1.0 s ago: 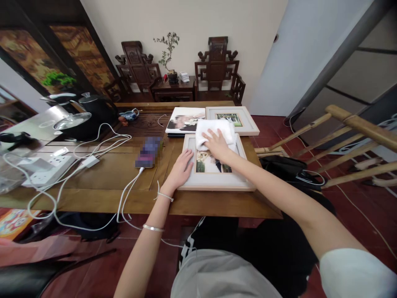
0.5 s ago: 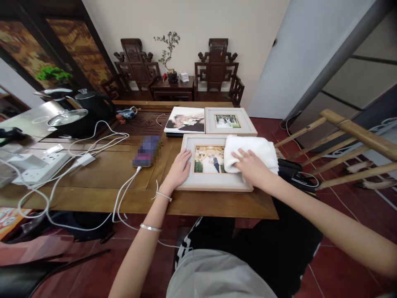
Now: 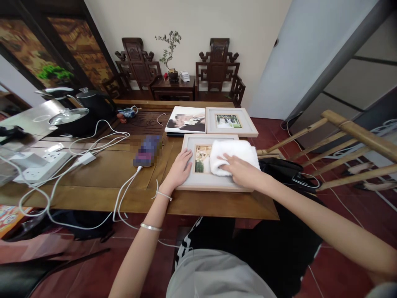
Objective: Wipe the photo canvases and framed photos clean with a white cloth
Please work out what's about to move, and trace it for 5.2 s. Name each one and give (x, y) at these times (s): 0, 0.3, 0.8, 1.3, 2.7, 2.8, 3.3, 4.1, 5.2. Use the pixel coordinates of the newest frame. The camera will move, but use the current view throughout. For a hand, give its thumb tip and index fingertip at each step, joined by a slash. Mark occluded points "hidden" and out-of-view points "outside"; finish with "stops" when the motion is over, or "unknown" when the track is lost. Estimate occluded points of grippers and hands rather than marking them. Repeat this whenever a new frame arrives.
white cloth: (234, 157) (225, 136) (229, 178) (226, 133) (222, 136) (222, 143) (217, 179) (209, 162) (226, 135)
right hand: (237, 171)/(218, 167) (225, 149)/(212, 144) (238, 191)/(215, 193) (232, 149)/(212, 142) (225, 150)/(209, 145) (226, 158)/(209, 153) (230, 196)/(201, 192) (212, 175)/(195, 175) (222, 147)/(213, 139)

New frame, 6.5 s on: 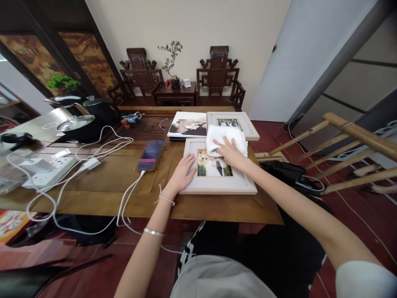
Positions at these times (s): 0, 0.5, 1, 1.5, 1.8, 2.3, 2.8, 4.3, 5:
white cloth: (226, 141) (228, 185) (225, 138) (230, 179) (218, 177) (221, 137) (218, 184) (259, 178) (231, 139)
right hand: (229, 154)/(213, 151) (241, 202)/(208, 199) (227, 152)/(211, 146) (239, 194)/(211, 194) (227, 195)/(201, 191) (219, 152)/(207, 147) (227, 201)/(199, 201) (258, 192)/(239, 192) (232, 152)/(219, 145)

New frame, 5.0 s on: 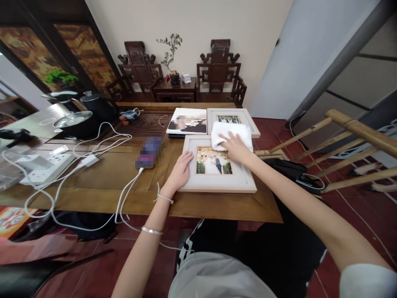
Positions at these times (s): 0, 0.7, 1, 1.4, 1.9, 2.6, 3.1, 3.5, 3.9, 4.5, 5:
white cloth: (231, 137) (231, 171) (228, 141) (230, 158) (227, 167) (229, 160) (223, 174) (220, 137) (222, 164) (212, 159) (210, 159)
left hand: (188, 163)/(196, 156) (189, 164)/(196, 156) (189, 164)/(196, 156) (189, 164)/(197, 156) (189, 164)/(196, 156) (190, 164)/(197, 156) (189, 165)/(196, 155) (191, 165)/(196, 155) (191, 165)/(196, 156) (192, 159)/(193, 151) (190, 158)/(192, 148)
right hand: (232, 149)/(218, 143) (241, 189)/(214, 183) (233, 155)/(214, 149) (234, 173)/(215, 169) (234, 184)/(211, 178) (232, 175)/(212, 172) (230, 192)/(206, 187) (219, 152)/(207, 147) (226, 180)/(205, 176) (212, 176)/(196, 172) (206, 175)/(196, 172)

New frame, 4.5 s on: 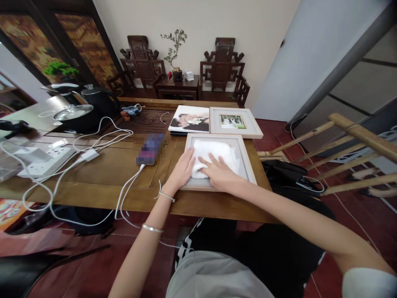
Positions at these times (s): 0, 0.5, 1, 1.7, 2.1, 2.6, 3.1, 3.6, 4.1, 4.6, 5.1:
white cloth: (214, 158) (212, 158) (264, 169) (202, 136) (226, 135) (257, 164) (239, 155) (235, 146) (232, 179) (228, 134) (235, 183)
right hand: (215, 175)/(198, 170) (208, 174)/(197, 170) (260, 184)/(245, 186) (201, 148)/(190, 147) (224, 146)/(214, 143) (258, 180)/(242, 178) (241, 170)/(223, 164) (233, 162)/(220, 156) (241, 196)/(213, 190) (229, 148)/(214, 142) (244, 204)/(218, 199)

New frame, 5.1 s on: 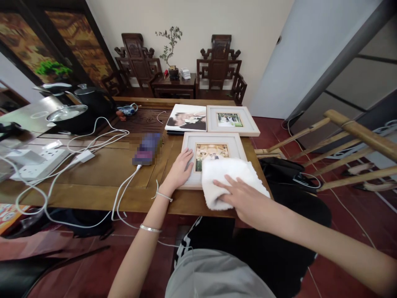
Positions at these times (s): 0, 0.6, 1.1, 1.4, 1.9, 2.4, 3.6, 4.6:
white cloth: (232, 181) (225, 131) (227, 152) (232, 183) (227, 135) (227, 144) (228, 148) (227, 127)
right hand: (241, 202)/(216, 198) (232, 148)/(214, 143) (231, 167)/(214, 164) (242, 204)/(213, 197) (230, 152)/(215, 144) (229, 157)/(214, 153) (232, 161)/(214, 159) (232, 142)/(213, 135)

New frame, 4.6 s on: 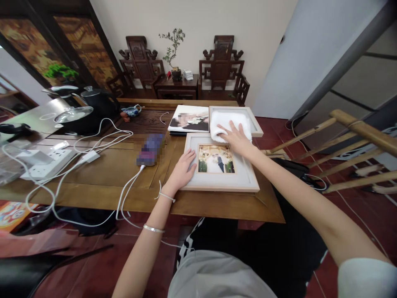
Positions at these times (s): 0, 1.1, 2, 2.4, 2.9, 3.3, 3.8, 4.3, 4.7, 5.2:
white cloth: (230, 127) (232, 139) (230, 177) (229, 132) (235, 174) (223, 165) (223, 139) (220, 182) (211, 146) (226, 134)
left hand: (196, 164)/(200, 154) (196, 164)/(199, 154) (196, 164)/(199, 154) (196, 164)/(199, 154) (196, 164)/(199, 154) (196, 164)/(199, 154) (196, 164)/(199, 154) (192, 155)/(197, 150) (192, 155)/(194, 146) (194, 162)/(199, 155)
right hand: (236, 142)/(216, 136) (237, 154)/(218, 146) (244, 196)/(212, 189) (233, 147)/(216, 139) (247, 191)/(215, 188) (232, 181)/(206, 175) (227, 154)/(209, 149) (232, 201)/(200, 198) (207, 160)/(196, 158) (223, 144)/(215, 144)

